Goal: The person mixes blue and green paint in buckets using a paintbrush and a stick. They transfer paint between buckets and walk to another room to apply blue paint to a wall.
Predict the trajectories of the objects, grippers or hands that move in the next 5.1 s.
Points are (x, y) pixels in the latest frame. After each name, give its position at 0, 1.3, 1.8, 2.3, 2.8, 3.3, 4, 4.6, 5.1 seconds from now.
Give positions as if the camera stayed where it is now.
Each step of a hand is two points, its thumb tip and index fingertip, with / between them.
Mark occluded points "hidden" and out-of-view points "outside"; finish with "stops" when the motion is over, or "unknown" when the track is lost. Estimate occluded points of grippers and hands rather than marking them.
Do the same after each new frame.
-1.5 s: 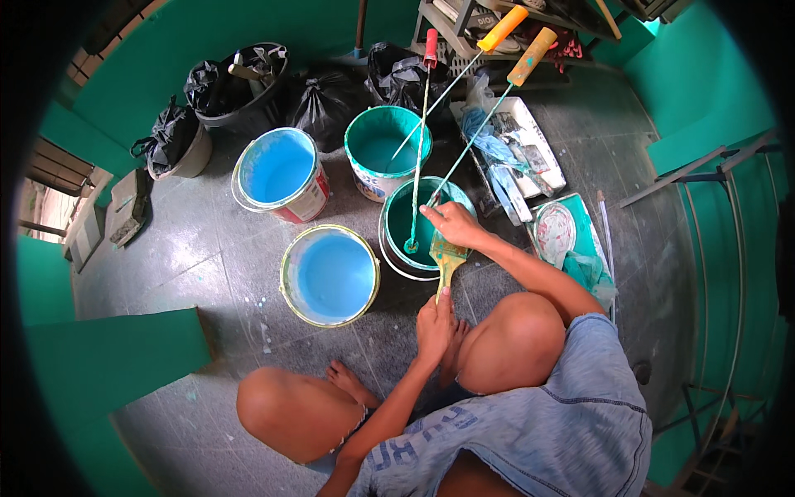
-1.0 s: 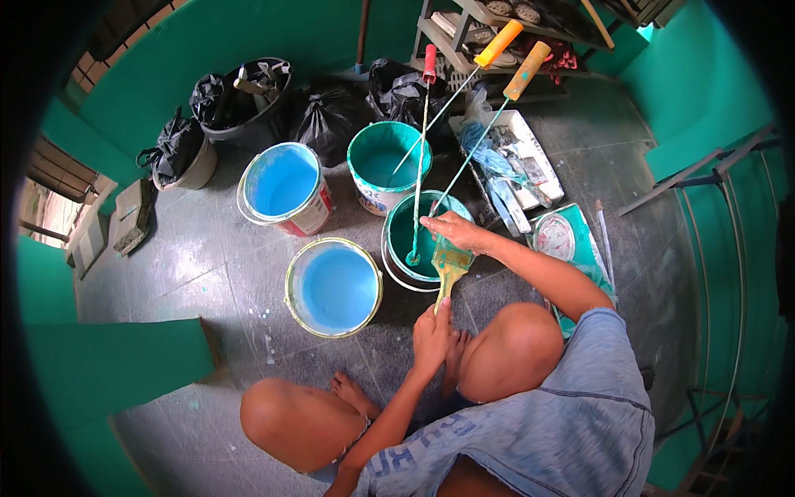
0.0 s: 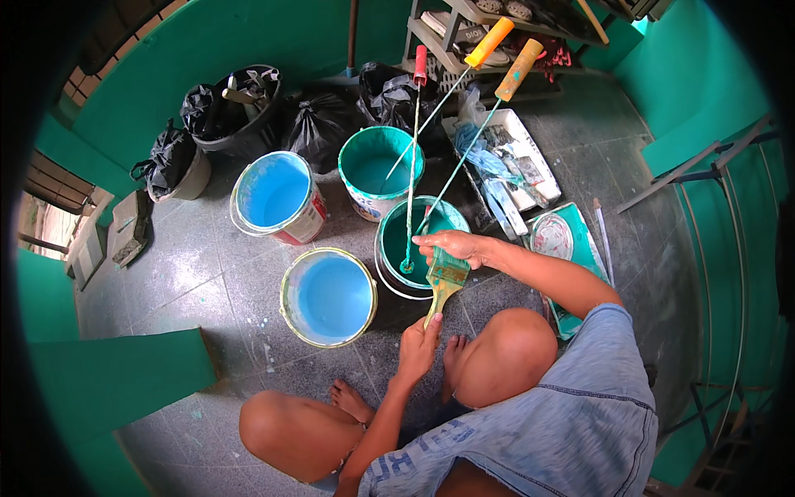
red and white bucket of light blue paint with yellowish rim: (328, 297) (328, 297) (328, 297) (328, 297) (328, 297) (328, 297) (326, 305) (302, 306) (313, 260)
paintbrush with yellow red-tipped handle: (443, 282) (471, 260) (433, 196) (330, 294) (335, 318) (346, 299) (331, 286) (337, 280) hidden
left hand: (437, 315)/(439, 333) (448, 307)/(437, 316) (236, 290)/(238, 292) (281, 258)/(298, 262) (293, 315)/(304, 314) (283, 302)/(293, 296) (317, 341)/(325, 335) (304, 347)/(317, 291) (288, 339)/(297, 283)
right hand: (413, 237)/(436, 251) (463, 253)/(454, 241) (438, 195)/(442, 188) (334, 291)/(328, 285) (344, 313)/(338, 311) (352, 298)/(352, 293) (343, 282)/(334, 276) (342, 278)/(342, 270) (316, 249)/(327, 236)

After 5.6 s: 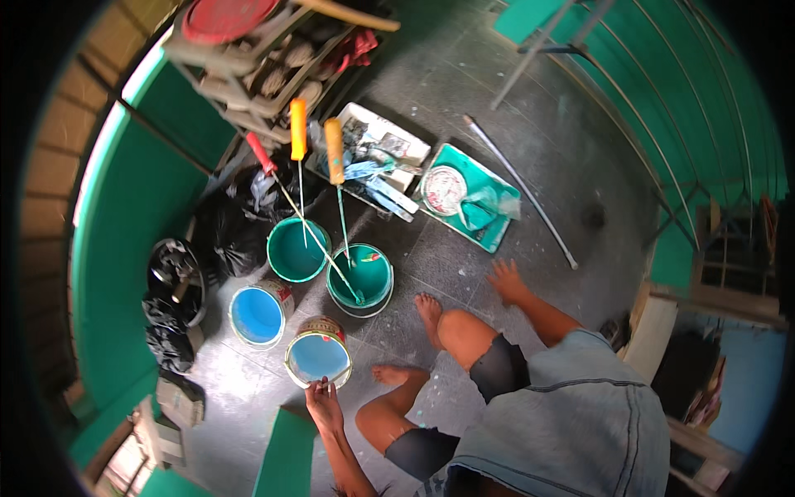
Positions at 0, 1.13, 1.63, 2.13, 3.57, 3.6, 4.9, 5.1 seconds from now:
red and white bucket of light blue paint with yellowish rim: (318, 355) (477, 368) (617, 295) (659, 289) (683, 332) (683, 333) (670, 392) (666, 413)
paintbrush with yellow red-tipped handle: hidden hidden hidden hidden hidden hidden (666, 392) (661, 413)
left hand: (311, 387)/(314, 385) (479, 347)/(469, 359) (622, 278)/(620, 283) (662, 282)/(657, 281) (686, 324)/(686, 323) (686, 324)/(686, 323) (672, 389)/(672, 386) (667, 410)/(666, 407)
right hand: (487, 295)/(490, 275) (520, 489)/(511, 494) (589, 458)/(582, 461) (553, 435)/(548, 435) (651, 382)/(644, 382) (651, 383)/(644, 383) (645, 415)/(642, 412) (638, 437)/(637, 434)

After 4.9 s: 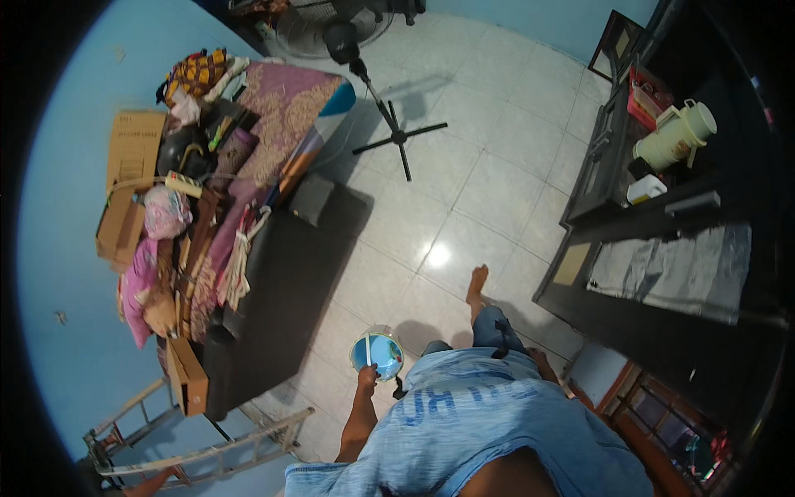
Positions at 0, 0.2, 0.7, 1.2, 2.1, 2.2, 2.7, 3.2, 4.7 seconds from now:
red and white bucket of light blue paint with yellowish rim: (378, 354) (374, 298) (441, 134) (481, 73) (486, 64) (489, 61) (498, 64) (499, 59) outside
paintbrush with yellow red-tipped handle: (393, 352) (392, 299) (460, 140) (498, 76) (503, 64) (506, 62) (515, 65) (515, 60) outside
left hand: (374, 363)/(375, 368) (367, 304)/(368, 309) (434, 137)/(433, 147) (478, 70)/(478, 78) (482, 58)/(486, 64) (484, 57)/(488, 63) (495, 57)/(497, 65) (499, 53)/(502, 64) outside/(466, 2)
right hand: (527, 351)/(526, 350) (541, 293)/(537, 296) (559, 275)/(561, 276) (588, 190)/(587, 196) (597, 167)/(596, 173) (598, 164)/(597, 168) (594, 147)/(594, 155) (596, 148)/(596, 153) (562, 79)/(564, 83)

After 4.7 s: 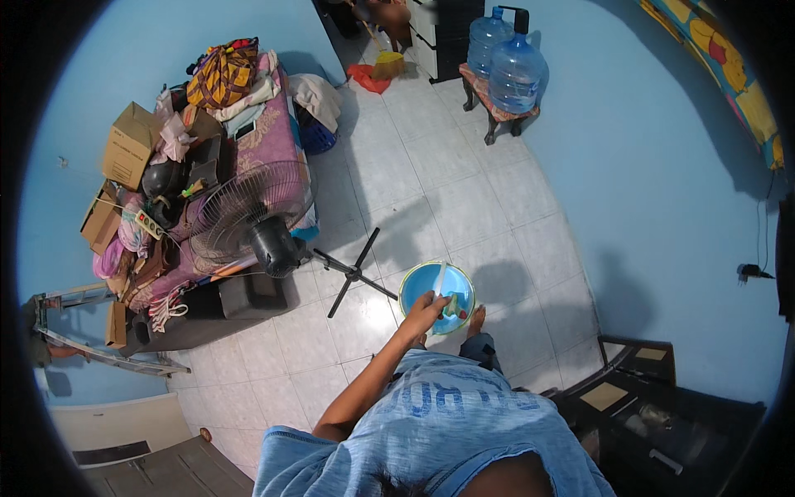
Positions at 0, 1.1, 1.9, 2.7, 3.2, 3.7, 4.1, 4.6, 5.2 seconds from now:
red and white bucket of light blue paint with yellowish rim: (437, 297) (448, 303) (319, 429) (290, 467) (286, 474) (264, 474) (279, 455) (278, 481) outside
paintbrush with yellow red-tipped handle: (455, 308) (470, 299) (328, 421) hidden hidden hidden hidden hidden hidden
left hand: (450, 295)/(449, 303) (445, 299)/(449, 310) (320, 428)/(328, 429) (275, 461)/(278, 460) (289, 480)/(295, 476) (263, 471)/(268, 468) (275, 457)/(279, 451) (273, 479)/(274, 476) outside
right hand: (513, 389)/(514, 390) (561, 342)/(559, 339) (416, 358)/(431, 356) (265, 356)/(266, 350) (249, 369)/(252, 363) (179, 391)/(180, 390) (199, 446)/(201, 444) (213, 477)/(213, 473) outside

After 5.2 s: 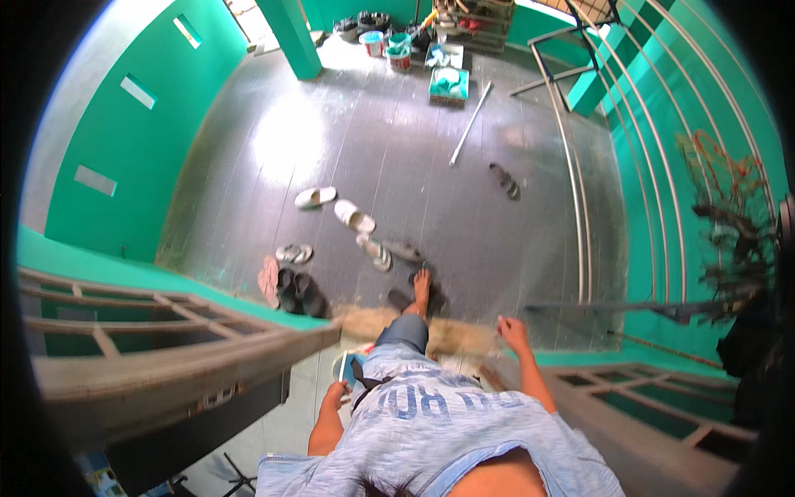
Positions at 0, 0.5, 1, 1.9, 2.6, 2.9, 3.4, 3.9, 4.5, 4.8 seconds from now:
red and white bucket of light blue paint with yellowish rim: (350, 368) (357, 284) (372, 201) (348, 103) (352, 49) (363, 48) (377, 49) stops
left hand: (350, 378)/(352, 382) (352, 295)/(352, 300) (363, 213)/(365, 218) (342, 104)/(343, 110) (346, 47)/(346, 50) (358, 38)/(358, 40) (374, 39)/(374, 39) stops
right hand: (501, 323)/(504, 332) (530, 307)/(530, 312) (532, 115)/(532, 120) (478, 60)/(482, 64) (428, 49)/(431, 52) (410, 58)/(412, 57) (412, 55)/(415, 55) (419, 50)/(421, 52) (419, 39)/(419, 41) (418, 43)/(414, 44)

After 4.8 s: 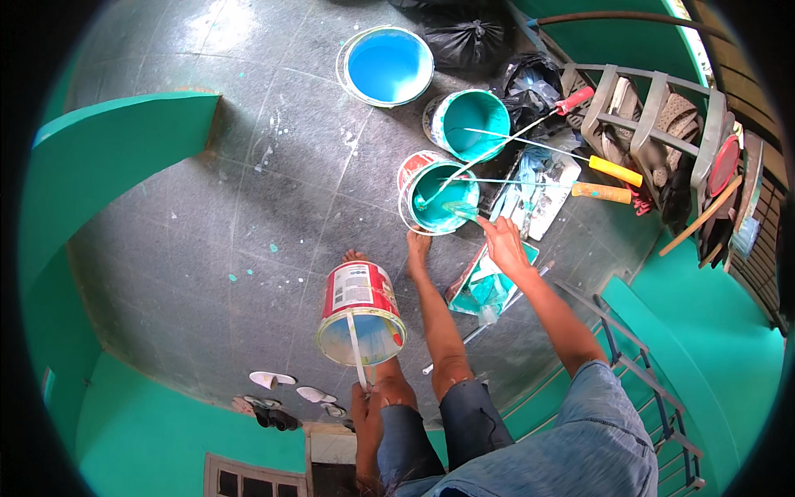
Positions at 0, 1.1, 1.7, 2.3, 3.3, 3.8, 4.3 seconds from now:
red and white bucket of light blue paint with yellowish rim: (361, 313) (357, 314) (362, 303) (356, 306) (358, 299) (347, 304) (347, 298)
paintbrush coated in green paint: (466, 212) (480, 217) (472, 214) (487, 222) (474, 224) (474, 218) (511, 222)
left hand: (375, 389)/(374, 393) (372, 387)/(371, 390) (377, 379)/(377, 385) (372, 380)/(371, 384) (371, 375)/(372, 379) (360, 372)/(361, 371) (358, 368)/(360, 361)
right hand: (494, 237)/(482, 221) (502, 230)/(503, 229) (495, 243)/(491, 228) (508, 239)/(507, 229) (502, 248)/(492, 235) (510, 226)/(510, 226) (532, 238)/(534, 232)

